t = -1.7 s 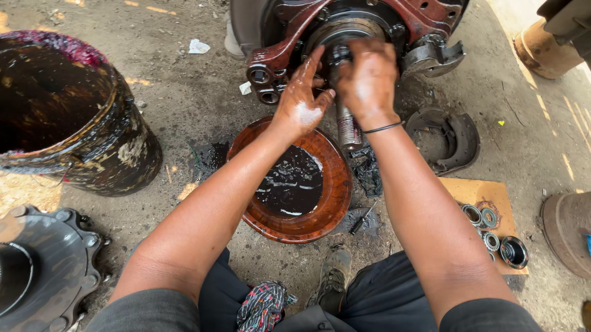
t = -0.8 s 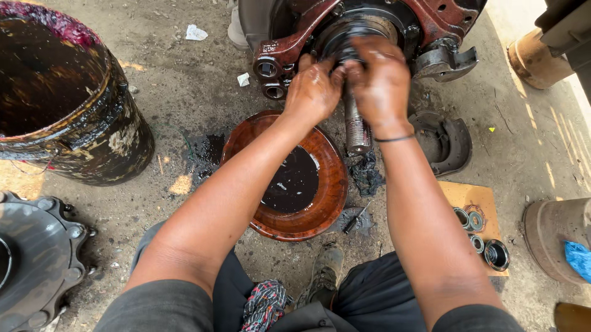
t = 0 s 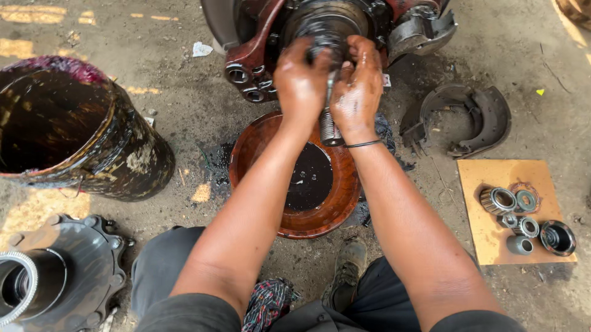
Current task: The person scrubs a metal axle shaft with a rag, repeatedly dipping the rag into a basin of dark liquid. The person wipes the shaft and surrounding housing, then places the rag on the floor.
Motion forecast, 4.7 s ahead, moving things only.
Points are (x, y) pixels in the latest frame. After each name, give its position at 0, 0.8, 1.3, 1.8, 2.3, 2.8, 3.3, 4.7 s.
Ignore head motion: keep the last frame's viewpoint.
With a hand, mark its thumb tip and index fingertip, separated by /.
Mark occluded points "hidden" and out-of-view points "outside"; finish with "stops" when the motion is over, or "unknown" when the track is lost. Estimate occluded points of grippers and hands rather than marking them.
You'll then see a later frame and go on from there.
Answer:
dark oil-soaked rag: (325, 46) (323, 35) (298, 46) (309, 48) (320, 66) (330, 81) (335, 49) (316, 141)
left hand: (324, 52)/(310, 44) (321, 44)/(306, 31) (295, 59)/(302, 53) (315, 57)/(302, 58) (297, 52)/(312, 47) (295, 56)/(299, 68) (318, 28)/(320, 57) (325, 36)/(321, 33)
right hand: (355, 70)/(351, 40) (347, 67)/(344, 42) (345, 61)/(341, 44) (346, 61)/(349, 44) (349, 57)/(352, 49) (338, 72)/(326, 71) (338, 44)/(336, 33) (318, 85)/(339, 43)

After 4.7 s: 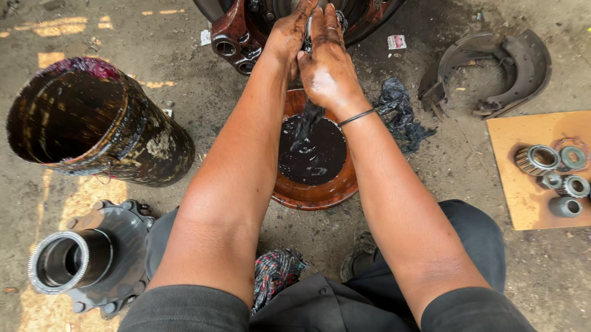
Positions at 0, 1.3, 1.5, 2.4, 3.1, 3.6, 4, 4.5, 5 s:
dark oil-soaked rag: (311, 113) (295, 144) (298, 163) (296, 165) (299, 174) (319, 163) (320, 162) (318, 131) (322, 28)
left hand: (311, 1)/outside (303, 20)/(314, 30) (300, 17)/(312, 31) outside/(313, 13) outside/(324, 14) outside/(314, 21) outside/(305, 13) (309, 5)/(317, 15) (318, 44)/(329, 56)
right hand: (305, 54)/(320, 5) (319, 128)/(315, 131) (317, 164)/(317, 164) (300, 178)/(296, 176) (313, 182)/(310, 181) (316, 179)/(316, 177) (315, 181)/(314, 180) (321, 132)/(321, 128) (323, 41)/(332, 24)

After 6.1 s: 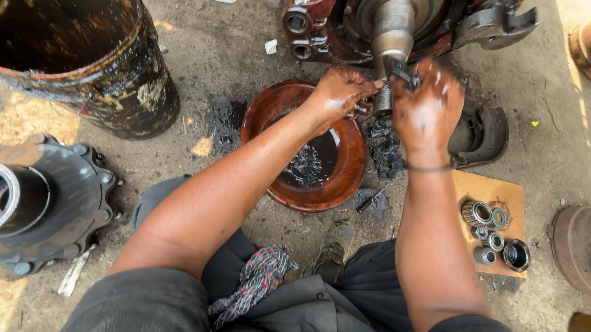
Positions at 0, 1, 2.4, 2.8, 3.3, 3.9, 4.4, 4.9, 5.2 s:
dark oil-soaked rag: (402, 73) (399, 89) (401, 88) (400, 79) (402, 84) (401, 90) (400, 95) (412, 122) (421, 115)
left hand: (379, 85)/(368, 98) (383, 85)/(363, 98) (382, 86)/(362, 97) (382, 84)/(362, 97) (382, 87)/(359, 101) (380, 86)/(362, 99) (383, 87)/(365, 98) (390, 90)/(377, 97) (387, 100)/(373, 98)
right hand: (396, 77)/(416, 74) (408, 101)/(412, 105) (404, 100)/(418, 103) (407, 81)/(417, 82) (405, 93)/(418, 99) (407, 104)/(418, 109) (405, 108)/(418, 113) (431, 103)/(424, 105) (447, 107)/(454, 105)

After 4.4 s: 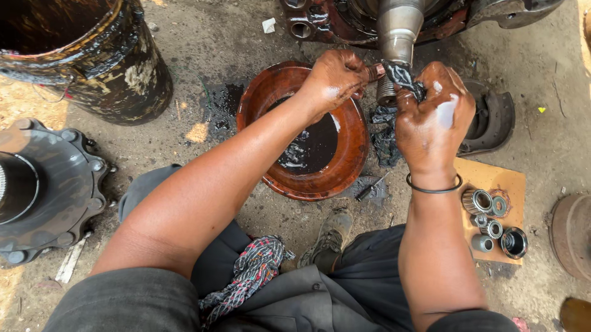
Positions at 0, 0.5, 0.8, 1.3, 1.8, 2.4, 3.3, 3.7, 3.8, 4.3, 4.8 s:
dark oil-soaked rag: (404, 79) (416, 108) (425, 101) (409, 97) (295, 171) (316, 150) (396, 70) (372, 85) (371, 97) (353, 115) (362, 32)
left hand: (386, 71)/(366, 83) (393, 74)/(379, 82) (389, 84)/(374, 83) (398, 89)/(383, 83) (391, 91)/(378, 88) (387, 91)/(375, 88) (387, 89)/(344, 40) (390, 82)/(362, 63) (392, 81)/(367, 80) (360, 76)/(338, 107) (371, 40)/(374, 40)
right hand: (409, 93)/(423, 99) (436, 88)/(428, 91) (453, 92)/(461, 90) (427, 86)/(432, 92) (304, 171)/(306, 163) (293, 169)/(299, 165) (413, 34)/(380, 38) (407, 52)/(372, 51) (413, 55)/(376, 58) (381, 89)/(358, 91) (437, 55)/(420, 50)

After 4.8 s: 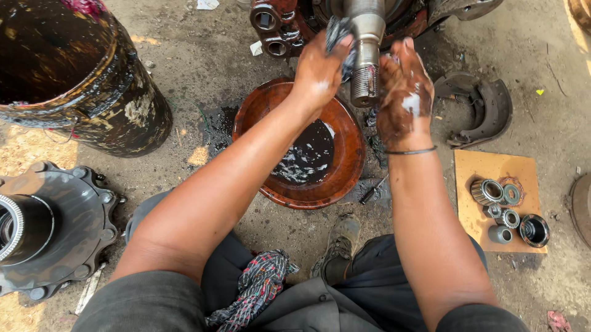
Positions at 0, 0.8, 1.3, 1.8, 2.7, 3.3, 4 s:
dark oil-soaked rag: (340, 39) (336, 47) (356, 44) (339, 50) (379, 43) (349, 76) (329, 149)
left hand: (349, 44)/(353, 44) (332, 41)/(363, 54) (371, 50)/(369, 91) (335, 41)/(369, 54) (362, 44)/(362, 60) (366, 56)/(336, 41) (381, 64)/(380, 72)
right hand: (411, 50)/(396, 47) (399, 45)/(383, 38) (405, 45)/(388, 37) (404, 44)/(382, 46) (385, 49)/(388, 27) (388, 54)/(364, 50) (336, 117)/(330, 122)

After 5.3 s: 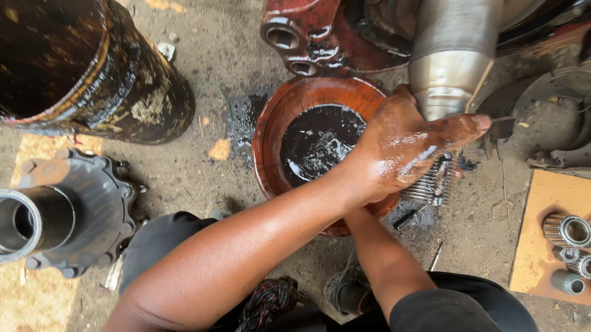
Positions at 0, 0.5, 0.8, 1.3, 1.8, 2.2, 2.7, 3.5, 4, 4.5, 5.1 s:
dark oil-soaked rag: hidden (363, 162) (529, 53) (445, 57) (491, 45) (477, 66) (468, 58) (456, 47) (481, 37) (494, 24) (490, 31)
left hand: (458, 138)/(453, 133) (466, 108)/(430, 114) (466, 98)/(387, 51) (455, 102)/(399, 82) (476, 114)/(411, 92) (477, 114)/(414, 85) (471, 109)/(412, 83) (465, 105)/(415, 87) (467, 108)/(414, 88) (472, 110)/(409, 82) (475, 109)/(406, 78)
right hand: (327, 188)/(327, 186) (373, 143)/(375, 136) (516, 54)/(556, 41) (439, 62)/(440, 50) (484, 57)/(486, 62) (486, 70)/(495, 74) (429, 71)/(443, 74) (467, 52)/(471, 45) (494, 34)/(502, 48) (506, 35)/(538, 44) (500, 34)/(491, 52)

